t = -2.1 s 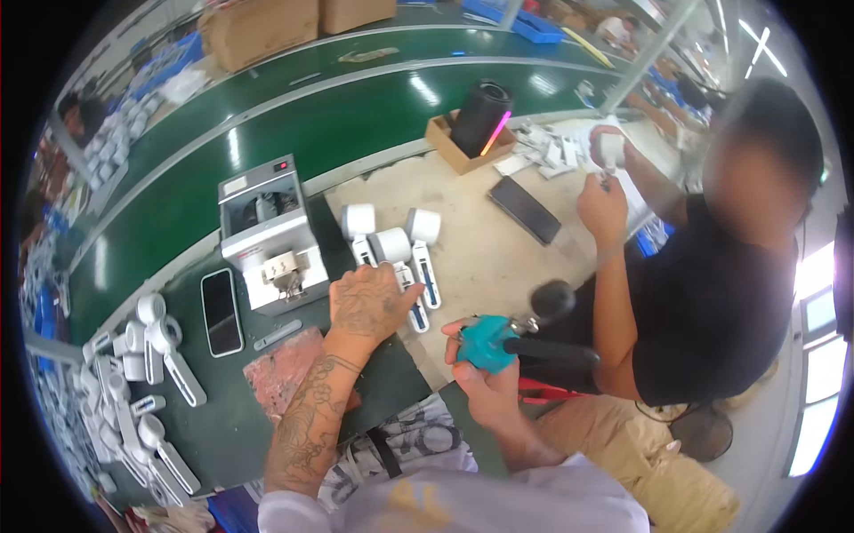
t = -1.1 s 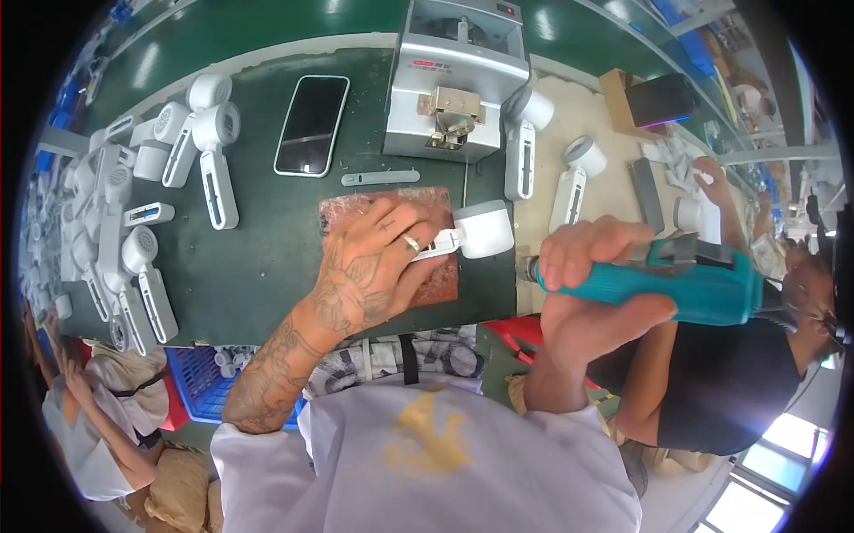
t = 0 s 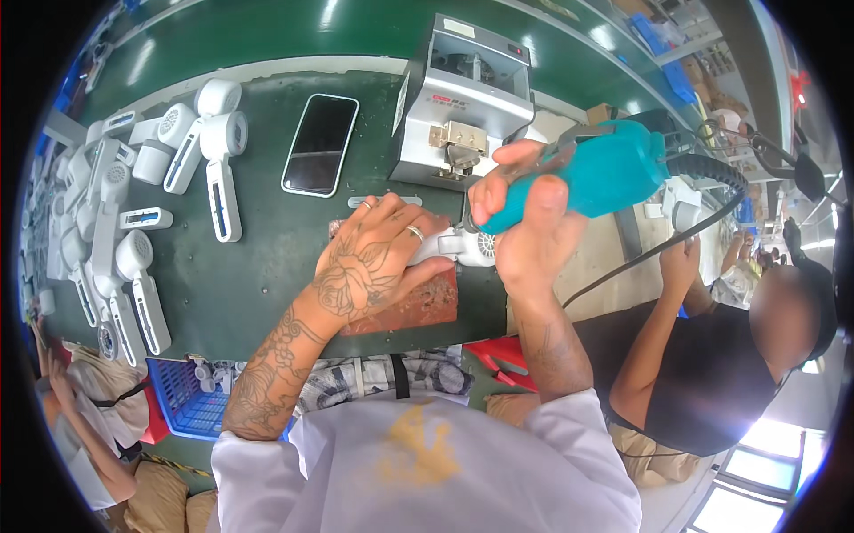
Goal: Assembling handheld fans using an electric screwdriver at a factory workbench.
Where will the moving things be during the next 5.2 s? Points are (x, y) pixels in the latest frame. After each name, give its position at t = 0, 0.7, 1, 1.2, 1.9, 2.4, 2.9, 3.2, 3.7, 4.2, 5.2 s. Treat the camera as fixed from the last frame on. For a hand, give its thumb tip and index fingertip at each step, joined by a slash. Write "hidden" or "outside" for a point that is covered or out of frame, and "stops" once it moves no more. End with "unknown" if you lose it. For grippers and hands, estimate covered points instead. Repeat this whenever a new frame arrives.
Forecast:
teal electric screwdriver: (576, 180) (555, 167) (563, 117) (553, 106) (577, 222) (565, 234) (542, 257) (536, 270) (583, 315) (602, 309) (557, 123)
white handheld fan: (454, 245) (450, 247) (454, 245) (452, 245) (449, 239) (432, 267) (84, 190) hidden hidden hidden hidden
white handheld fan: (565, 207) (565, 207) (565, 207) (565, 207) (565, 207) (565, 207) (565, 207) (565, 207) (548, 185) (538, 211) (448, 237)
left hand: (444, 266)/(441, 226) (444, 263)/(439, 224) (433, 259)/(438, 229) (430, 254)/(437, 222) (436, 255)/(441, 224) (425, 278)/(444, 245) (82, 213)/(73, 197) (200, 154)/(188, 113) (544, 215)/(525, 182) (507, 226)/(504, 206) (437, 258)/(436, 218)
right hand: (558, 181)/(500, 156) (515, 168)/(481, 163) (524, 108)/(498, 102) (512, 95)/(488, 104) (552, 232)/(503, 204) (529, 242)/(496, 221) (520, 283)/(518, 253) (512, 294)/(510, 270) (561, 329)/(548, 294) (593, 320)/(561, 283) (527, 115)/(488, 119)

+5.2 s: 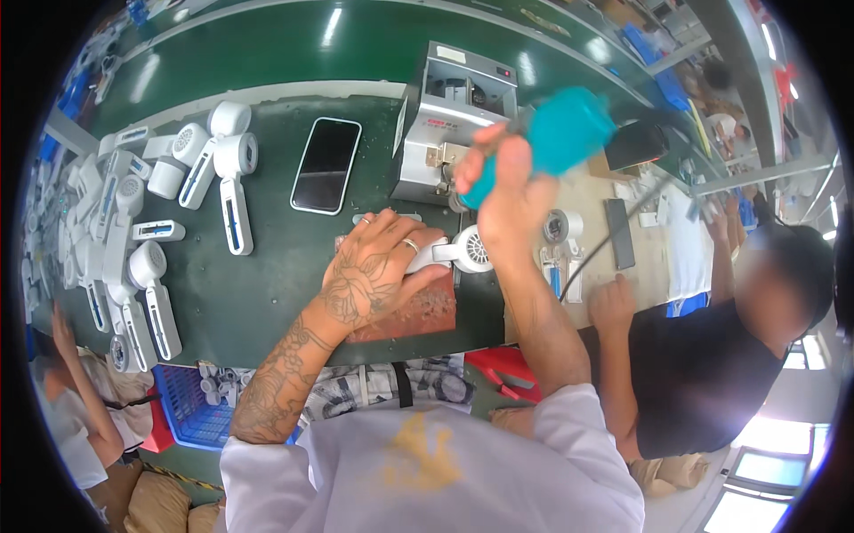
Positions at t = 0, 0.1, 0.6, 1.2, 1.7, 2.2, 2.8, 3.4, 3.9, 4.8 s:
teal electric screwdriver: (544, 144) (567, 182) (542, 193) (547, 134) (575, 211) (563, 223) (623, 269) (593, 311) (606, 287) (623, 241)
white handheld fan: (448, 252) (455, 253) (446, 258) (451, 256) (453, 254) (448, 255) (381, 257) hidden hidden hidden
white handheld fan: (523, 180) (523, 180) (523, 180) (523, 180) (523, 180) (523, 180) (523, 180) (523, 180) (515, 168) (453, 255)
left hand: (439, 271)/(438, 235) (443, 270)/(441, 236) (441, 274)/(438, 237) (432, 267)/(435, 238) (434, 265)/(438, 238) (439, 265)/(443, 233) (346, 285)/(344, 244) (447, 224)/(447, 192) (505, 198)/(489, 178) (426, 264)/(422, 241)
right hand: (516, 139)/(483, 142) (539, 172)/(494, 165) (507, 197)/(479, 195) (510, 125)/(488, 122) (552, 211)/(503, 185) (509, 230)/(481, 229) (611, 274)/(574, 235) (575, 319)/(554, 282) (584, 288)/(586, 262) (634, 255)/(558, 200)

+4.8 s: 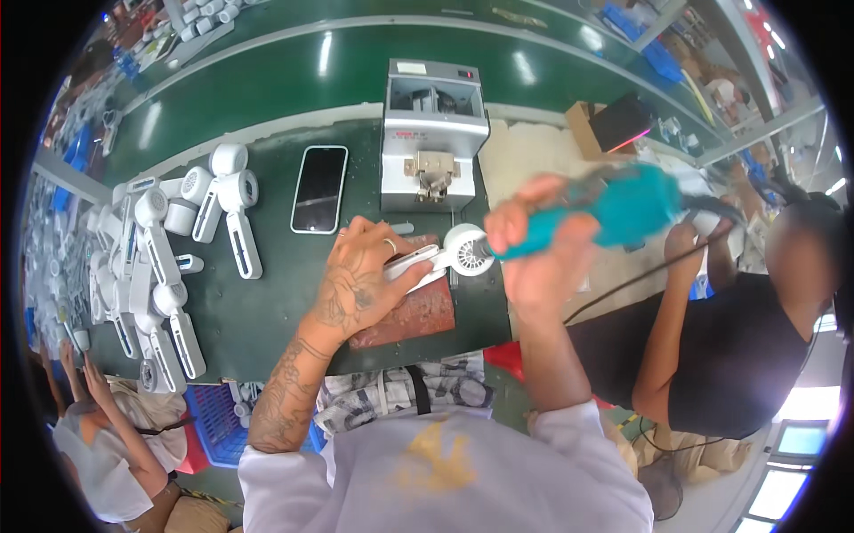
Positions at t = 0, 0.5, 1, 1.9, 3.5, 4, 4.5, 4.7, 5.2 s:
teal electric screwdriver: (594, 216) (486, 123) (515, 170) (499, 129) (508, 208) (559, 247) (462, 210) (450, 216) (490, 248)
white handheld fan: (443, 259) (432, 260) (424, 256) (472, 265) (422, 255) (453, 290) (192, 168) hidden hidden
left hand: (419, 271)/(414, 249) (432, 283)/(432, 247) (429, 278)/(427, 242) (423, 278)/(422, 245) (429, 276)/(434, 244) (381, 299)/(377, 270) (181, 206)/(159, 179) (333, 250)/(318, 214) (465, 212)/(459, 189)
right hand: (604, 228)/(523, 187) (444, 130)/(438, 138) (478, 183)/(452, 173) (459, 142)/(452, 147) (461, 234)/(452, 224) (511, 257)/(508, 222) (450, 242)/(485, 190) (439, 249)/(486, 190) (484, 280)/(514, 224)

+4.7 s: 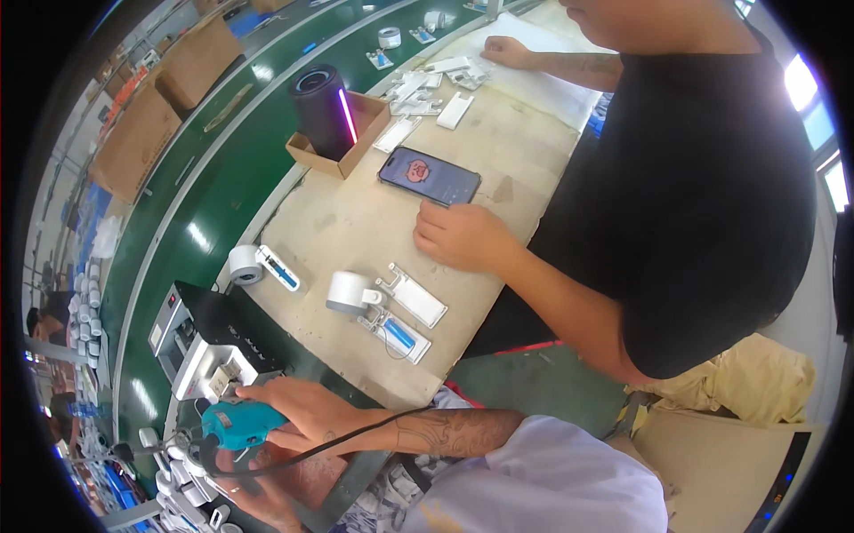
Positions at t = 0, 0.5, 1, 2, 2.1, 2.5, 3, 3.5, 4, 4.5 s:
teal electric screwdriver: (244, 422) (272, 428) (312, 500) (252, 481) (247, 482) (162, 476) (145, 439) (175, 464) (179, 464) (158, 443)
white handheld fan: (263, 264) (263, 264) (258, 259) (274, 433) (274, 437) (269, 443) (270, 447) stops
left hand: (249, 465)/(223, 454) (244, 415)/(233, 397) (294, 242)/(261, 247) (306, 422)/(286, 412) (305, 425)/(286, 416) (297, 431)/(279, 417) (303, 435)/(282, 415) (302, 434)/(279, 415) (301, 436)/(277, 419) (293, 436)/(278, 418)
right hand: (271, 434)/(240, 385) (301, 441)/(271, 391) (345, 462)/(317, 415) (329, 422)/(316, 368) (323, 422)/(311, 370) (186, 428)/(204, 387) (165, 392)/(183, 374) (188, 436)/(207, 398) (200, 428)/(227, 403) (166, 408)/(184, 377)

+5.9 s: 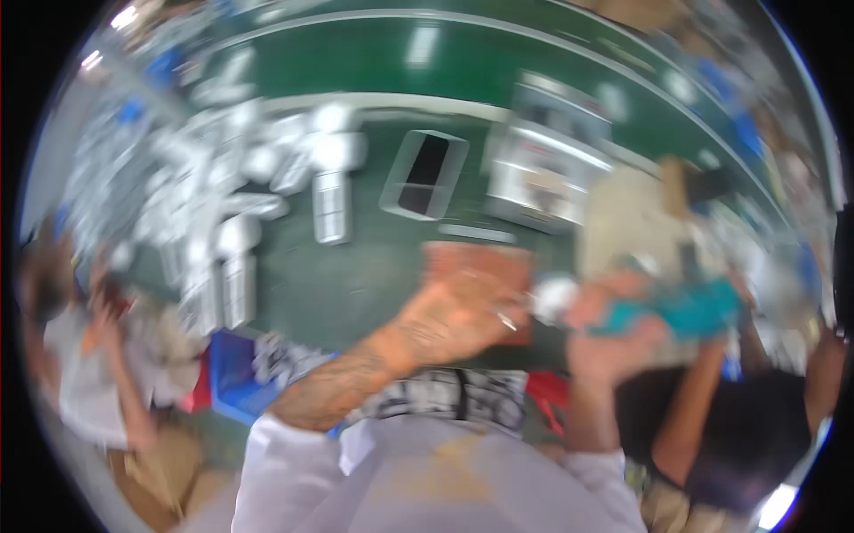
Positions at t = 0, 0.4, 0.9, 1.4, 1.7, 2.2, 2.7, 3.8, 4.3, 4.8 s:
teal electric screwdriver: (667, 313) (659, 361) (592, 267) (597, 210) stops
white handheld fan: (540, 304) (156, 187) hidden hidden hidden hidden hidden hidden hidden hidden
round white fan head: (627, 261) (627, 261) (627, 261) (627, 261) (627, 261) (642, 263) (624, 323) (547, 334) (523, 324) (477, 287)
fan handle with blue battery: (614, 310) (614, 310) (614, 310) (614, 310) (611, 306) (605, 298) (564, 355) (482, 363) (485, 376) (496, 363)
left hand: (493, 328)/(508, 308) (159, 191)/(141, 175) (581, 263)/(582, 235) (543, 258)/(536, 236) (595, 344)/(604, 311) (603, 313)/(600, 277) (571, 369)/(578, 339) (506, 373)/(502, 359) (497, 366)/(509, 355) (475, 330)/(504, 320)
right hand: (653, 304)/(631, 285) (632, 384)/(606, 321) (589, 296)/(611, 259) (600, 301)/(641, 277) (621, 289)/(658, 279) (624, 273)/(650, 276) (642, 350)/(642, 298) (545, 354)/(562, 296) (520, 349)/(544, 302) (642, 322)/(658, 304)

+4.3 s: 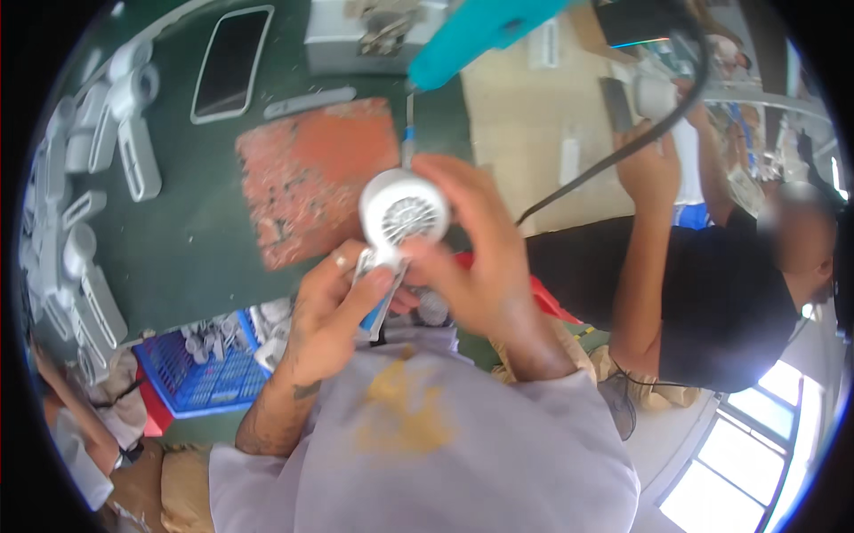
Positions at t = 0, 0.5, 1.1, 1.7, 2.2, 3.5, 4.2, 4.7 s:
teal electric screwdriver: (483, 29) (483, 29) (483, 29) (483, 29) (483, 29) (483, 29) (607, 137) outside
round white fan head: (404, 213) (331, 177) (331, 175) (326, 173) (331, 175) (280, 117) (424, 139) (429, 131)
fan handle with blue battery: (375, 296) (388, 272) (400, 249) (403, 252) (395, 248) (276, 215) (368, 170) (368, 154)
white plastic handle cover: (570, 157) (577, 161) (415, 345) (449, 294) (392, 254) (288, 209) (367, 160) (364, 146)
left hand: (387, 280)/(402, 258) (338, 241)/(379, 212) (346, 230)/(382, 205) (349, 231)/(378, 201) (322, 239)/(376, 207) (300, 207)/(290, 171) (383, 184)/(366, 147) (383, 165)/(371, 116)
right hand: (407, 250)/(426, 175) (575, 181)/(592, 159) (403, 346)/(399, 301) (420, 319)/(448, 237) (371, 264)/(380, 201) (433, 196)/(485, 114) (610, 123)/(558, 102) outside

